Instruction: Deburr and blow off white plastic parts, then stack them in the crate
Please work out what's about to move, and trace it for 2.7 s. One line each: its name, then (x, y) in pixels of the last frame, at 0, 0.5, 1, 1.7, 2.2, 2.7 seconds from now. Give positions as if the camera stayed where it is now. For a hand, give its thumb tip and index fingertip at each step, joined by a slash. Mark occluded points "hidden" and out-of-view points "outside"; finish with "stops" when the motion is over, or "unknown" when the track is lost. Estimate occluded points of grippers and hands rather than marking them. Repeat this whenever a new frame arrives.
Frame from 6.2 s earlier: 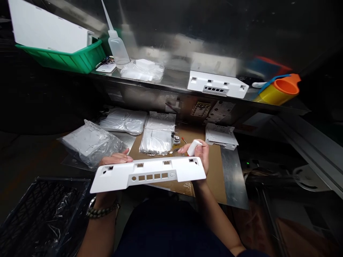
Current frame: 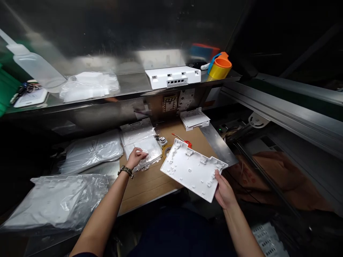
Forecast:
white plastic router housing: (193, 170) (171, 169) (151, 169) (156, 170) (147, 185) (70, 231)
clear plastic bag: (146, 151) (143, 153) (134, 148) (146, 150) (134, 171) (93, 232)
left hand: (146, 151)/(145, 151) (149, 154)/(147, 152) (141, 152)/(141, 147) (148, 148)/(155, 137) (163, 177)/(156, 150) (102, 201)/(118, 180)

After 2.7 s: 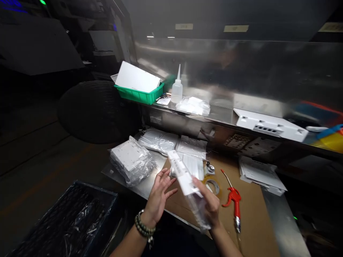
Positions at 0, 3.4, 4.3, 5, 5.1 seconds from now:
white plastic router housing: (186, 183) (129, 155) stops
white plastic router housing: hidden (275, 205) (236, 198) (221, 185) (221, 185)
clear plastic bag: (192, 194) (137, 158) stops
right hand: (194, 193)/(192, 180) outside (284, 219)/(284, 212) (283, 218)/(264, 195) (281, 217)/(265, 195)

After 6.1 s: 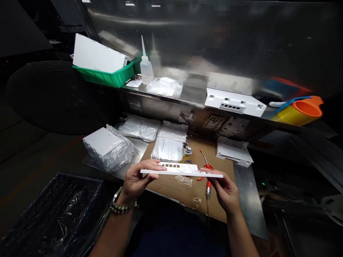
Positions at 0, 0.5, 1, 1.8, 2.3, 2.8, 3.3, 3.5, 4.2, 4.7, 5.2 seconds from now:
white plastic router housing: (181, 171) (148, 177) (134, 172) (148, 156) (155, 157) (156, 157) (157, 158) (157, 157) (147, 159) (147, 166) (158, 177)
small white sponge block: hidden hidden (188, 159) (163, 164) (148, 183) (148, 187) (156, 178) (148, 185) (190, 162) (196, 156) (192, 145)
left hand: (156, 174)/(160, 172) (130, 173)/(135, 165) (118, 174)/(118, 162) (138, 153)/(144, 144) (150, 157)/(150, 140) (148, 159)/(152, 142) (147, 161)/(150, 142) (147, 161)/(153, 142) (114, 166)/(118, 141) (117, 172)/(122, 148) (127, 183)/(141, 154)
right hand: (209, 178)/(208, 171) (185, 177)/(183, 171) (188, 158)/(189, 156) (164, 165)/(162, 163) (151, 186)/(148, 184) (151, 186)/(148, 185) (155, 183)/(154, 182) (149, 187)/(148, 185) (192, 166)/(190, 164) (199, 158)/(197, 157) (194, 145)/(192, 145)

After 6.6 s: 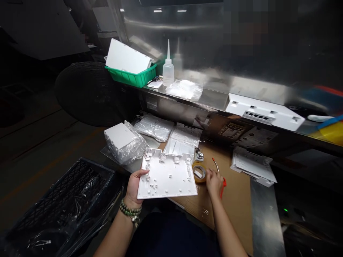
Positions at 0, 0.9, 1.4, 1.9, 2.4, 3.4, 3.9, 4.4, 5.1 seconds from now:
white plastic router housing: (167, 175) (115, 216) (108, 222) (114, 199) (182, 192) (234, 201) (196, 187) (180, 172) (209, 180)
red air blow gun: (222, 183) (165, 215) (165, 211) (217, 191) (220, 184) stops
clear plastic bag: hidden hidden hidden hidden hidden (181, 153) (183, 154) (186, 152) (194, 158)
left hand: (151, 172)/(159, 158) (113, 226)/(110, 219) (113, 220)/(114, 218) (115, 217)/(117, 207) (168, 186)/(169, 181) (181, 153)/(180, 153) (185, 153)/(184, 153) (182, 154)/(184, 150) (193, 158)/(195, 157)
right hand: (208, 172)/(209, 171) (162, 227)/(169, 218) (159, 226)/(168, 217) (211, 186)/(207, 194) (207, 194)/(199, 192) (264, 232)/(256, 219) (222, 192)/(214, 190) (200, 169)/(195, 171) (212, 200)/(223, 194)

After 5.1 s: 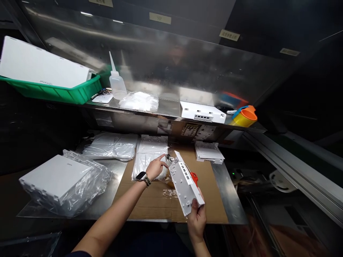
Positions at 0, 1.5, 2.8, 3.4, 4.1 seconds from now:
white plastic router housing: (185, 183) hidden (230, 184) stops
white plastic router housing: hidden hidden hidden (209, 177) (189, 180)
clear plastic bag: (167, 167) hidden (235, 192) stops

